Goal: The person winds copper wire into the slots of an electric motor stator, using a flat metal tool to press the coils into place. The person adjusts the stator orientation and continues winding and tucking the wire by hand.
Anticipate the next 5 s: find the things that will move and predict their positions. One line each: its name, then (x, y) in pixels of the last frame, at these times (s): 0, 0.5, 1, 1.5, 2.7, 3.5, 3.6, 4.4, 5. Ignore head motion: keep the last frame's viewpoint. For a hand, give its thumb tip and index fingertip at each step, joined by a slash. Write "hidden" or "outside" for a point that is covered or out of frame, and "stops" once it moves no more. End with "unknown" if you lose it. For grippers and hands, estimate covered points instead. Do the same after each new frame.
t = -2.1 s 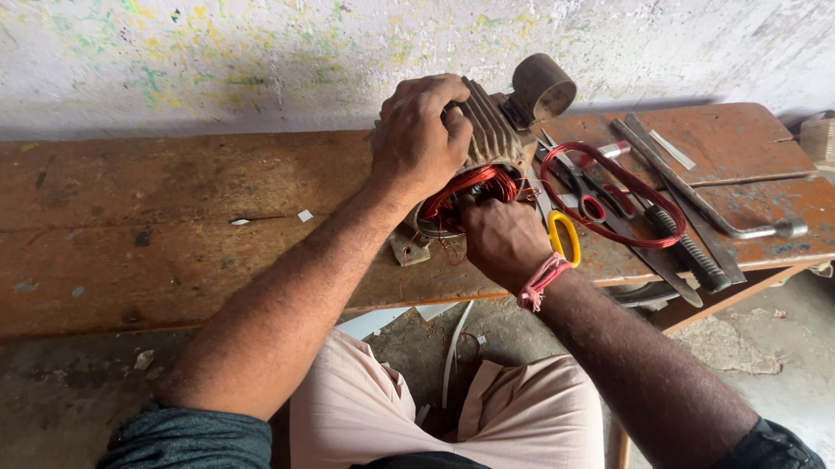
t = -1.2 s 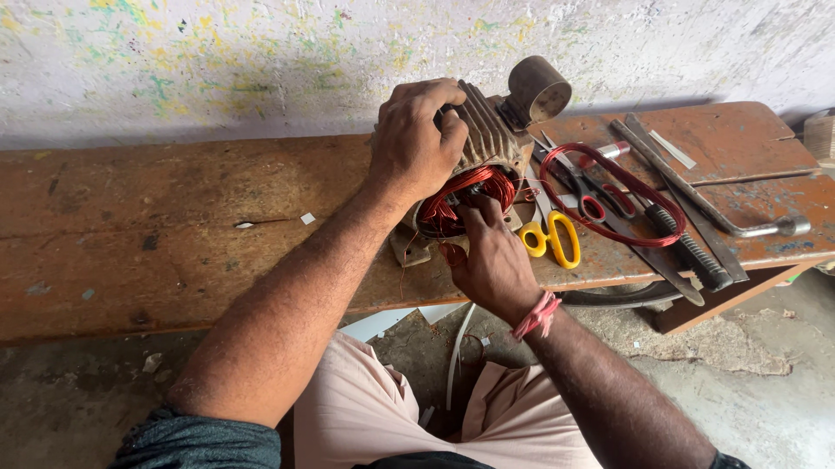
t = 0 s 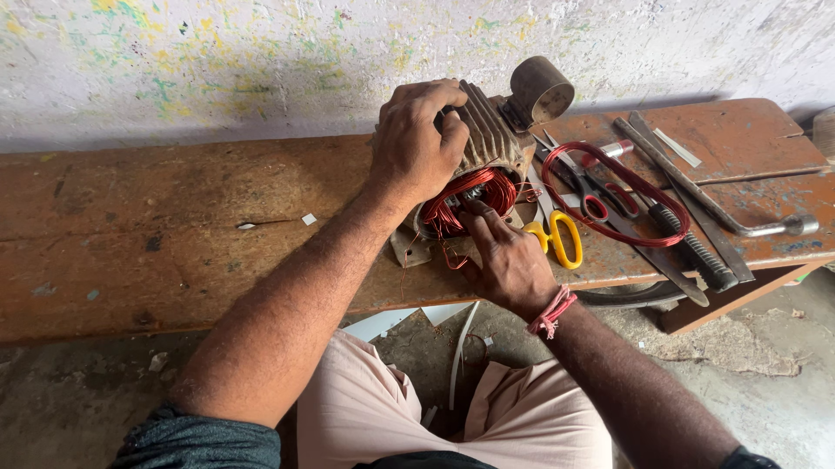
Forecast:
ribbed electric motor stator with copper windings: (459, 156) (454, 163) (454, 163) (454, 163) (454, 163) (448, 160) (446, 161) (453, 168) (436, 160)
left hand: (447, 122)/(455, 104) (446, 273)/(464, 221) (451, 262)/(469, 188) (462, 261)/(466, 190) (361, 110)/(347, 95) (373, 122)/(372, 136) (378, 111)/(364, 91) (417, 91)/(406, 120) (488, 209)/(411, 161)
right hand: (463, 266)/(458, 208) (460, 261)/(471, 218) (455, 270)/(466, 223) (496, 247)/(476, 241) (512, 280)/(509, 252) (352, 262)/(429, 201) (362, 253)/(441, 197) (373, 138)/(435, 84) (515, 101)/(529, 54)

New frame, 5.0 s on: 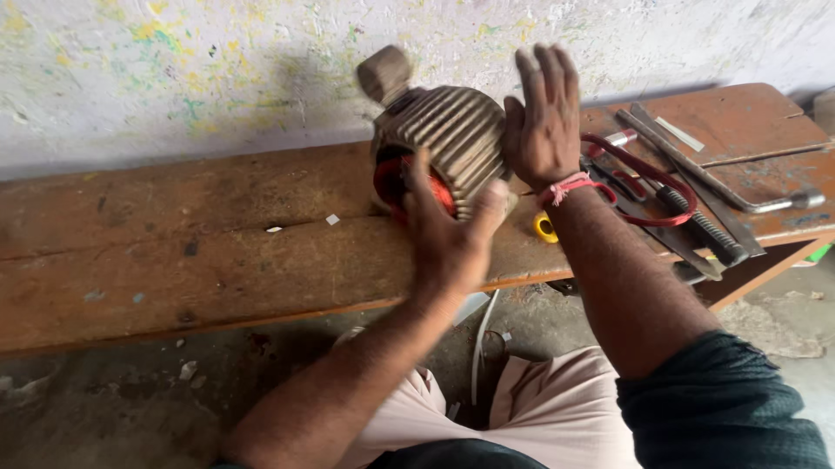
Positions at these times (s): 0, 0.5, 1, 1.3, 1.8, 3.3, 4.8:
left hand: (493, 190)/(418, 156) (624, 203)/(517, 153) (455, 276)/(435, 228) (460, 274)/(434, 203) (468, 271)/(450, 207) (462, 265)/(445, 200) (486, 257)/(449, 213)
right hand: (509, 95)/(519, 52) (491, 80)/(502, 70) (539, 181)/(534, 175) (464, 257)/(462, 217) (488, 261)/(474, 221) (486, 255)/(480, 234) (468, 257)/(473, 238)

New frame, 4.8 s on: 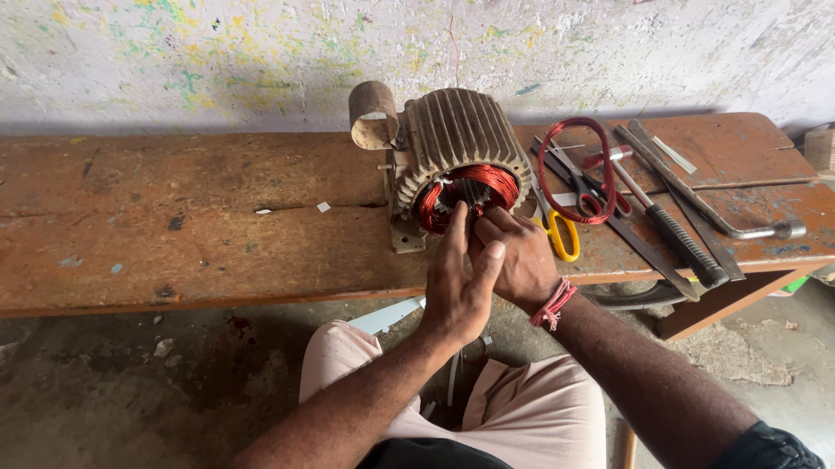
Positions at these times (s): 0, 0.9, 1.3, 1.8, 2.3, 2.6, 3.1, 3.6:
left hand: (491, 251)/(457, 206) (499, 250)/(472, 208) (489, 234)/(446, 187) (478, 231)/(458, 206) (475, 235)/(486, 236) (470, 243)/(481, 237) (471, 262)/(475, 198) (474, 256)/(466, 200)
right hand: (472, 252)/(478, 235) (496, 247)/(478, 224) (482, 262)/(487, 218) (479, 269)/(483, 223) (480, 272)/(480, 215) (491, 238)/(489, 213) (475, 242)/(480, 222) (509, 201)/(506, 209)

